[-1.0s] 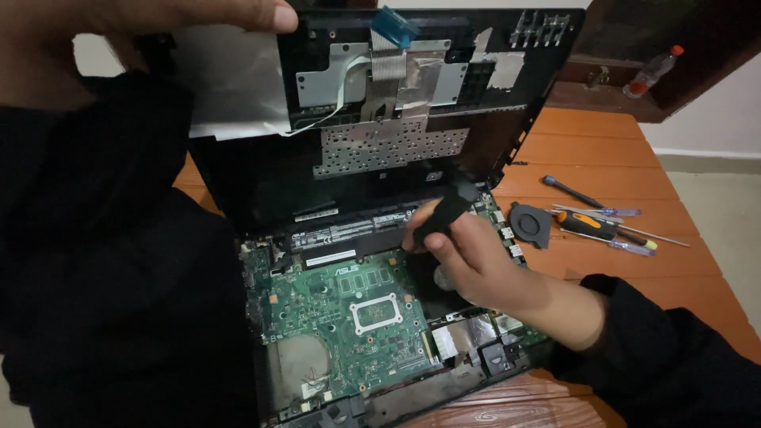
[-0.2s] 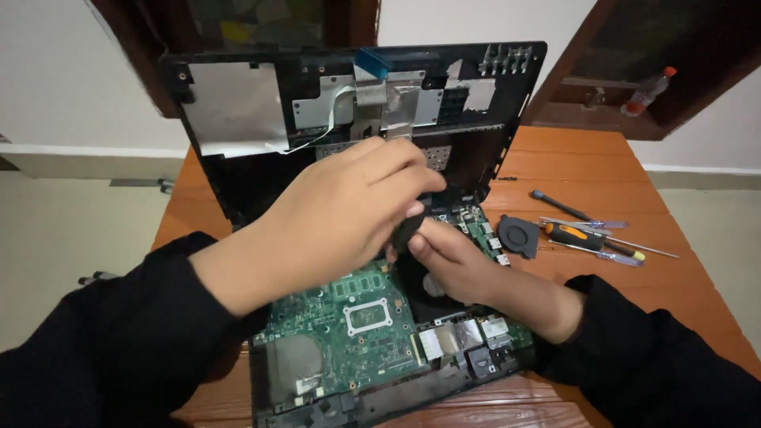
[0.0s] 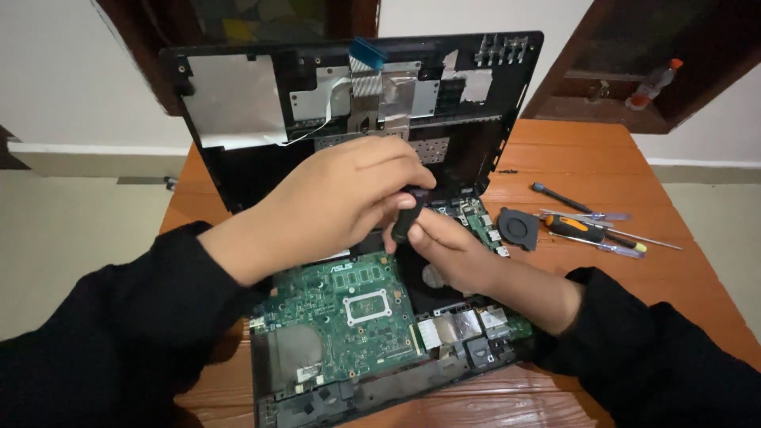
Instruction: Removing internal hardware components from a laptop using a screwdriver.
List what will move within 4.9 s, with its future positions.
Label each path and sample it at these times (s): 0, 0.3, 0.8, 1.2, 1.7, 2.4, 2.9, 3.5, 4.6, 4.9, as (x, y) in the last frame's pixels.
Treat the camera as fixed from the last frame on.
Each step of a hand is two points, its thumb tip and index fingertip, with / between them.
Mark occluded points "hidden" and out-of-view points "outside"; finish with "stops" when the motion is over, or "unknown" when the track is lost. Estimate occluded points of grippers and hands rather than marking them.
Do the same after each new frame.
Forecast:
black-handled screwdriver: (407, 218) (408, 226) hidden hidden hidden (417, 226) (412, 230) (422, 222) (427, 216) (469, 190)
left hand: (412, 195)/(427, 185) (422, 193)/(411, 199) (427, 182)/(405, 200) (431, 187)/(414, 209) (433, 209)/(447, 199) (379, 207)/(407, 188) (384, 207)/(413, 199) (380, 213)/(405, 195) (367, 238)/(370, 246) (359, 305)/(358, 299)
right hand: (414, 231)/(390, 250) (404, 244)/(398, 216) (406, 239)/(392, 226) (410, 242)/(401, 238) (397, 254)/(403, 222) (395, 252)/(391, 233) (392, 258)/(386, 239) (400, 247)/(405, 224) (401, 240)/(403, 219) (439, 211)/(445, 188)

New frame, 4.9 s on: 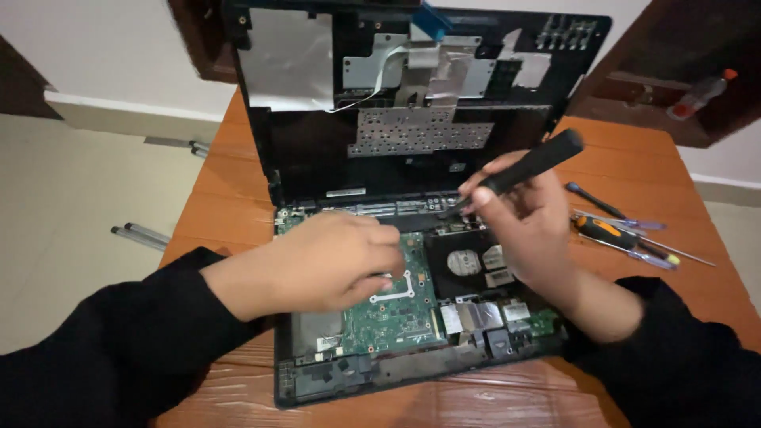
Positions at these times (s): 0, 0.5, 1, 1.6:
black-handled screwdriver: (514, 175) (588, 255) (591, 264) (587, 262)
left hand: (388, 280)/(386, 274) (409, 285)/(408, 281) (414, 284)/(409, 281) (404, 282)/(419, 280)
right hand: (479, 194)/(488, 172) (556, 265)/(559, 247) (560, 277)/(570, 247) (561, 273)/(570, 254)

